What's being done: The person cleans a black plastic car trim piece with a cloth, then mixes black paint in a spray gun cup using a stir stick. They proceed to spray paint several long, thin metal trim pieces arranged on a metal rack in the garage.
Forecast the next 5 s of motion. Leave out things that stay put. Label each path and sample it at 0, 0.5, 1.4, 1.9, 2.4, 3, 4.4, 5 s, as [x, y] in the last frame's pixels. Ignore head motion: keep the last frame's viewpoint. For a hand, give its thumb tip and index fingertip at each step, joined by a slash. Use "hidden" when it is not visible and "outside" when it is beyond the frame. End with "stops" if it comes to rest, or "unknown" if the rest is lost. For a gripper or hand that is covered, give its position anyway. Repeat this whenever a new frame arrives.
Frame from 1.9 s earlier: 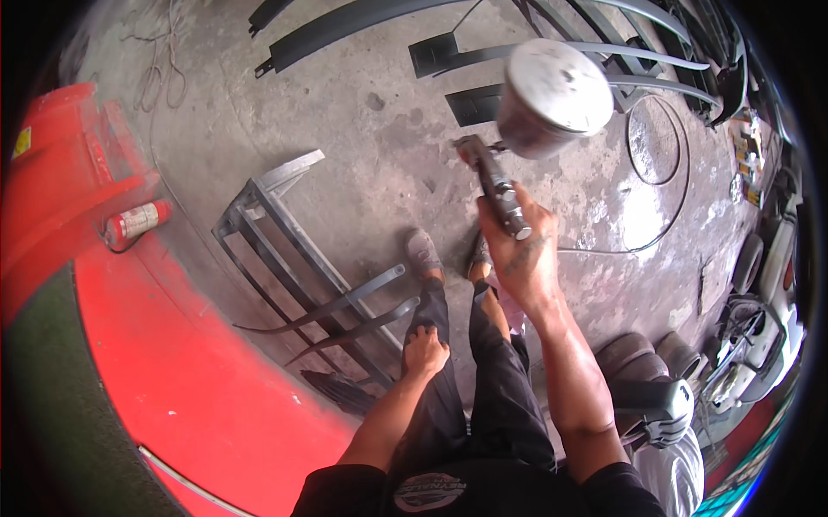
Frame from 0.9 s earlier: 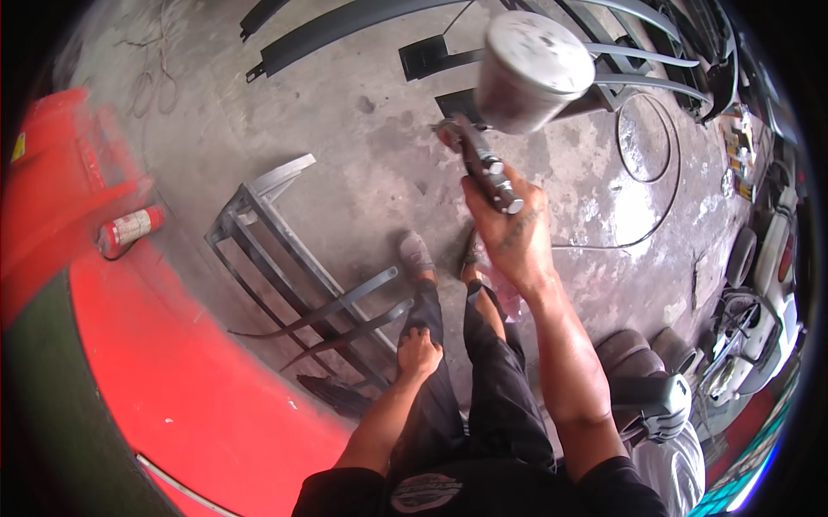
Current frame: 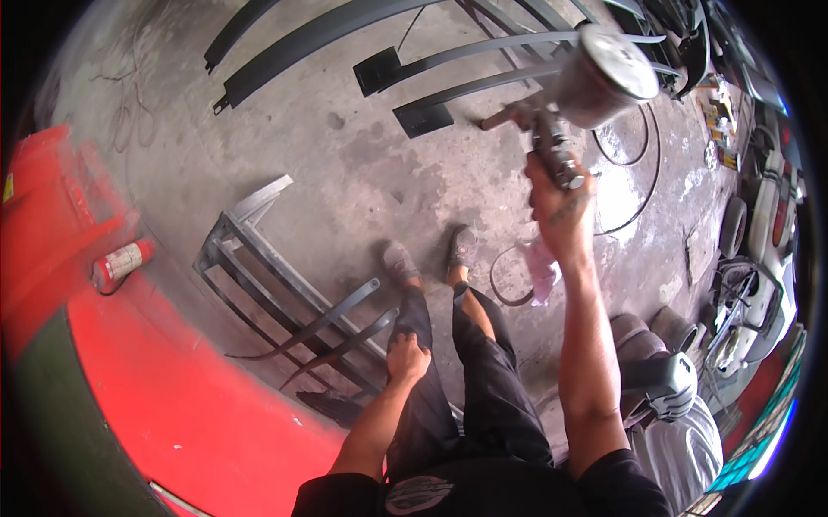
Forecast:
metal spray gun with paint cup and air hose: [569, 110] [516, 117] [466, 159] [618, 139] [579, 115] [700, 104] [721, 70] [682, 42]
left hand: [425, 349]/[413, 337] [424, 349]/[412, 338] [424, 348]/[413, 337] [423, 346]/[412, 335] [419, 331]/[409, 318] [487, 340]/[470, 319] [538, 316]/[506, 295] [551, 316]/[521, 298]
right hand: [530, 164]/[538, 153] [493, 186]/[495, 170] [462, 229]/[469, 222] [572, 183]/[586, 173] [570, 177]/[567, 164] [680, 126]/[677, 129] [705, 79]/[703, 87] [683, 66]/[681, 76]

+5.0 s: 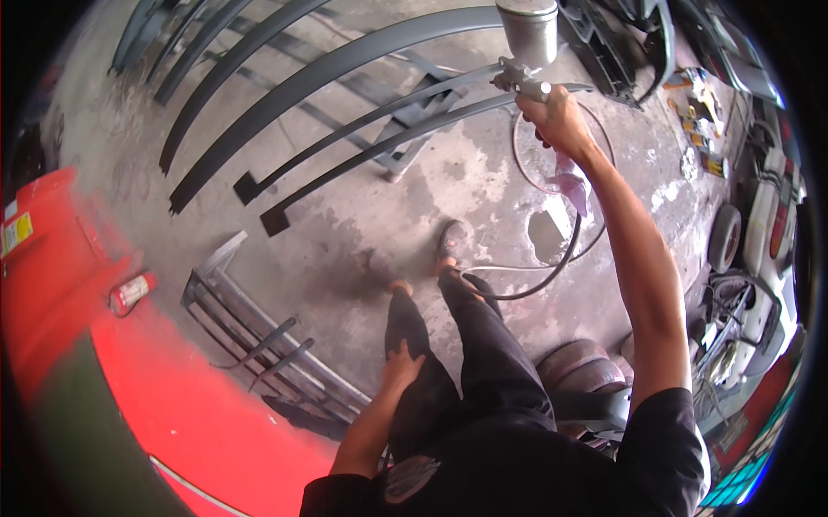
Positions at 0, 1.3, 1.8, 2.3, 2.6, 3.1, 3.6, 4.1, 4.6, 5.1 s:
metal spray gun with paint cup and air hose: [525, 62] [611, 62] [637, 93] [487, 121] [574, 99] [642, 100] [378, 167] [252, 286] [255, 324] [242, 347]
left hand: [424, 358]/[401, 339] [421, 357]/[398, 337] [420, 357]/[398, 338] [418, 358]/[395, 338] [421, 357]/[398, 338] [423, 360]/[400, 343] [415, 364]/[396, 348] [412, 364]/[393, 347] [414, 352]/[401, 336] [386, 362]/[395, 365]
right hand: [521, 100]/[528, 112] [592, 85]/[594, 98] [615, 113]/[617, 125] [487, 174]/[496, 187] [561, 138]/[564, 147] [621, 127]/[623, 142] [380, 223]/[385, 212] [283, 319]/[278, 305] [282, 353]/[272, 339] [266, 367]/[259, 357]

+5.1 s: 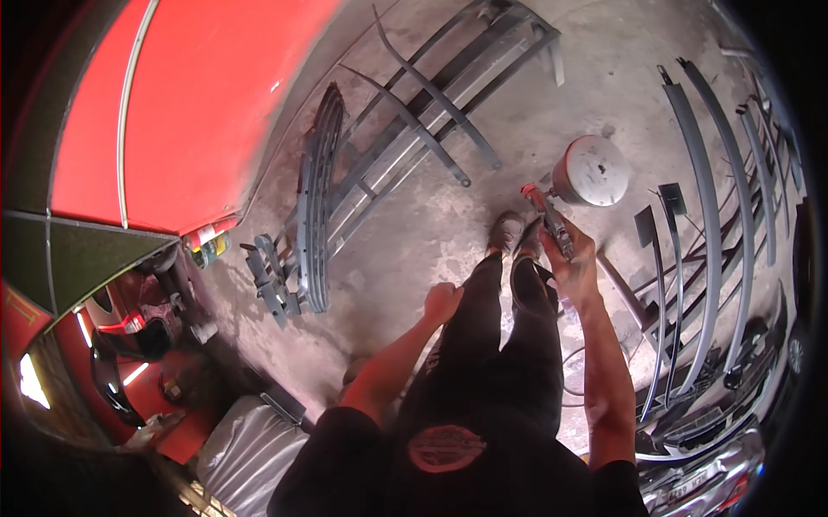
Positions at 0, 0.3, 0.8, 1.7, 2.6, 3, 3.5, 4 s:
metal spray gun with paint cup and air hose: [567, 196] [552, 209] [552, 198] [542, 195] [542, 193] [545, 195] stops
dark curved wiper arm: [414, 124] [414, 124] [411, 133] [403, 143] [399, 137] [398, 135] [393, 125] [393, 125]
left hand: [461, 290]/[452, 293] [441, 202]/[422, 196] [423, 140]/[402, 138] [411, 153]/[410, 150] [411, 153]/[408, 152] [410, 153]/[406, 152] [401, 151]/[394, 152] [450, 108]/[443, 106]
right hand: [545, 238]/[547, 215] [534, 238]/[535, 220] [528, 224]/[527, 218] [521, 223]/[520, 215] [521, 220]/[520, 213] [524, 224]/[524, 213] stops

